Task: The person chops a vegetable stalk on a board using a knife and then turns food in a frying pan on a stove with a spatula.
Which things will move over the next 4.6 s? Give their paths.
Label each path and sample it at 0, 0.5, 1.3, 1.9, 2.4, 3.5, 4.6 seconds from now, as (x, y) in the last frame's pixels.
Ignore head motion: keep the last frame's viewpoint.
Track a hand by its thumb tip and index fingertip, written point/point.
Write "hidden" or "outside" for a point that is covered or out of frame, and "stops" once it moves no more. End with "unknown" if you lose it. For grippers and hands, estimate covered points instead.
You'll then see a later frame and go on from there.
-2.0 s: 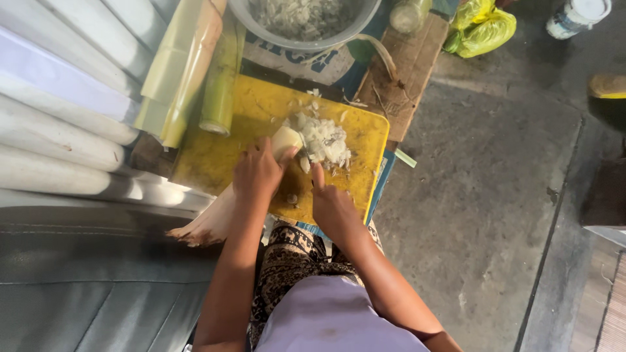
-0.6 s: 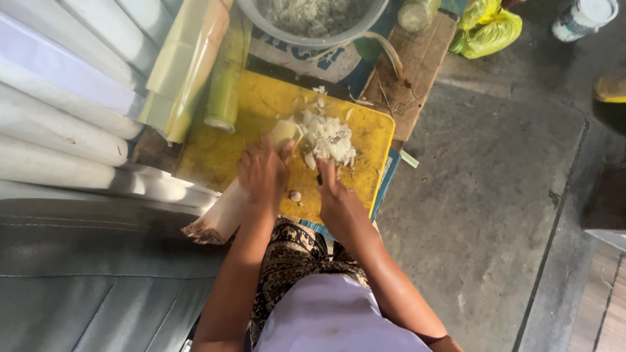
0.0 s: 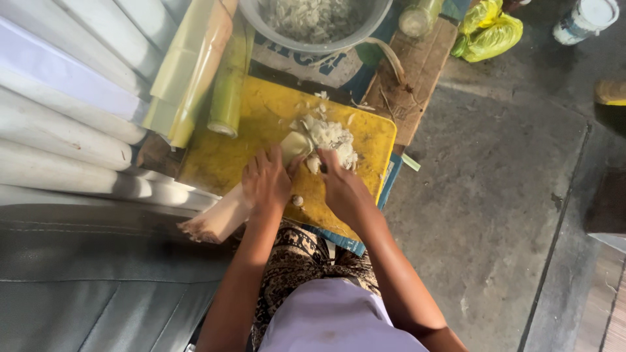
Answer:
red-handled knife: (314, 145) (310, 141) (308, 140) (314, 148) (308, 151) (308, 164) (317, 167)
left hand: (300, 155)/(272, 153) (283, 154)/(273, 151) (300, 157)/(270, 155) (299, 154)/(273, 161) (295, 152)/(268, 157) (294, 152)/(267, 151) (305, 161)/(276, 155)
right hand: (326, 175)/(324, 156) (320, 166)/(315, 140) (316, 163)/(316, 148) (320, 173)/(321, 161) (317, 175)/(315, 157) (311, 185)/(314, 170) (324, 196)/(324, 171)

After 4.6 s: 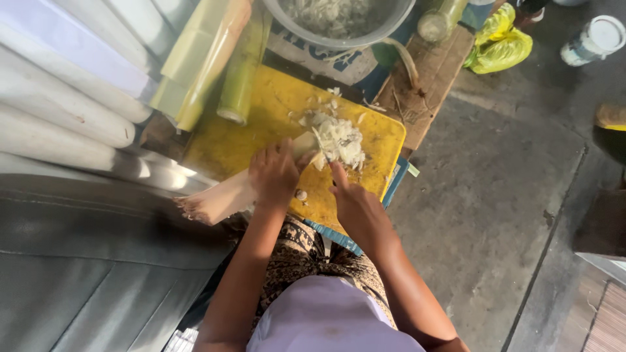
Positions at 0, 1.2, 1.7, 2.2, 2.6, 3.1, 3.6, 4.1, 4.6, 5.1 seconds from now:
red-handled knife: (328, 158) (328, 158) (325, 153) (318, 147) (328, 161) (319, 146) (321, 152) (326, 167) (337, 159) (321, 145)
left hand: (315, 152)/(285, 143) (305, 144)/(281, 142) (311, 142)/(284, 145) (304, 148)/(283, 144) (305, 137)/(283, 140) (303, 142)/(282, 146) (297, 141)/(283, 151) (293, 140)/(285, 147) (298, 144)/(290, 156) (293, 144)/(287, 151)
right hand: (333, 188)/(335, 164) (335, 186)/(336, 167) (334, 182)/(332, 160) (322, 171)/(325, 146) (331, 189)/(337, 165) (328, 175)/(328, 164) (327, 181)/(326, 163) (326, 193)/(330, 171) (345, 186)/(348, 167) (329, 173)/(327, 152)

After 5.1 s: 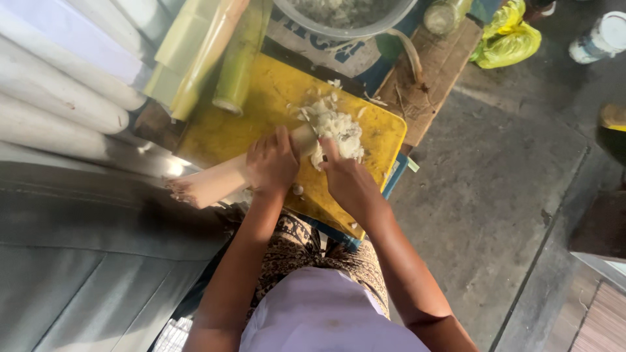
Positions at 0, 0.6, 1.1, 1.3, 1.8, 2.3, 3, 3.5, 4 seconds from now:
pale peeled banana stalk: (241, 172) (240, 169) (215, 181) (242, 182) (242, 186) stops
red-handled knife: (317, 135) (319, 128) (318, 152) (335, 140) (314, 139) (314, 135) (314, 131) (314, 134) (313, 139)
left hand: (289, 134)/(283, 141) (313, 161)/(289, 133) (278, 162)/(257, 130) (283, 146)/(277, 119) (301, 139)/(274, 124) (300, 144)/(273, 128) (300, 143)/(273, 127) (292, 136)/(266, 116) (296, 143)/(274, 126)
right hand: (325, 164)/(324, 142) (329, 155)/(327, 144) (327, 179)/(329, 161) (340, 168)/(345, 145) (323, 162)/(320, 142) (323, 172)/(322, 142) (317, 156)/(317, 144) (322, 166)/(318, 146) (317, 168)/(323, 141)

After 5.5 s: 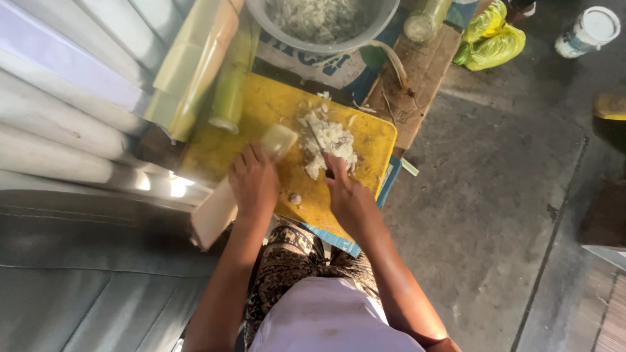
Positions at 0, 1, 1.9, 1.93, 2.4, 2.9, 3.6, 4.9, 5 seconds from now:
pale peeled banana stalk: (232, 191) (238, 203) (240, 203) (240, 202) (239, 201) (241, 205) stops
red-handled knife: (322, 151) (303, 153) (307, 145) (308, 146) (301, 142) (301, 156) (298, 143) (304, 148) (311, 163)
left hand: (272, 153)/(254, 145) (289, 158)/(261, 148) (290, 163)/(263, 149) (291, 164)/(263, 150) (271, 167)/(263, 147) (267, 164)/(257, 148) (276, 169)/(259, 151) (279, 166)/(260, 154) (287, 169)/(260, 157)
right hand: (330, 179)/(331, 154) (314, 183)/(311, 158) (324, 174)/(313, 155) (323, 177)/(315, 157) (315, 168)/(311, 139) (311, 180)/(309, 158) (306, 172)/(305, 148) (318, 182)/(318, 157) (318, 190)/(318, 172)

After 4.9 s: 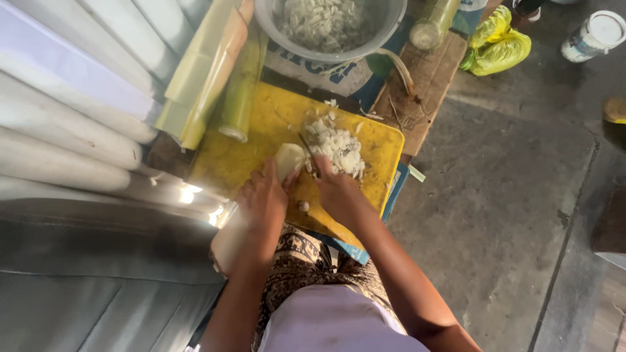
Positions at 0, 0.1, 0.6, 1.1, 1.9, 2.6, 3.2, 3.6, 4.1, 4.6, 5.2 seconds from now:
red-handled knife: (310, 154) (317, 169) (307, 156) (306, 160) (323, 186) (305, 167) (311, 169) (308, 166) (309, 168) (310, 173) (323, 176)
left hand: (286, 172)/(267, 160) (293, 175)/(268, 163) (284, 177)/(267, 160) (294, 170)/(264, 165) (294, 172)/(268, 171) (294, 172)/(266, 173) (293, 171)/(267, 174) (297, 169)/(270, 170) (294, 166)/(270, 172) (296, 167)/(271, 173) (294, 168)/(268, 168)
right hand: (325, 188)/(324, 163) (324, 196)/(324, 178) (313, 179)/(315, 161) (312, 185)/(312, 165) (331, 210)/(331, 185) (321, 206)/(317, 177) (319, 198)/(320, 181) (317, 206)/(318, 175) (322, 206)/(319, 172) (322, 209)/(322, 177) (328, 202)/(329, 181)

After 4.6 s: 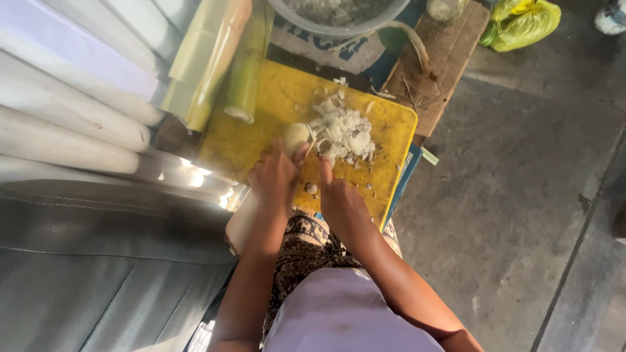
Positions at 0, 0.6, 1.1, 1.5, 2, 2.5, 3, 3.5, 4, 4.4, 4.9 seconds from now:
red-handled knife: (318, 152) (332, 155) (312, 145) (317, 141) (322, 158) (329, 154) (317, 139) (315, 134) (312, 147) (331, 165) (319, 147)
left hand: (303, 146)/(278, 152) (302, 147)/(275, 147) (296, 143)/(272, 149) (305, 172)/(277, 149) (297, 157)/(269, 142) (300, 168)/(277, 142) (302, 172)/(277, 145) (302, 174)/(279, 149) (309, 163)/(276, 148) (302, 170)/(278, 149) (304, 170)/(279, 134)
right hand: (330, 189)/(330, 156) (336, 182)/(338, 161) (322, 172)/(321, 152) (325, 170)/(323, 157) (332, 197)/(333, 163) (337, 185)/(335, 155) (332, 164)/(327, 142) (321, 159)/(322, 133) (323, 181)/(322, 155) (335, 195)/(337, 170) (334, 177)/(327, 157)

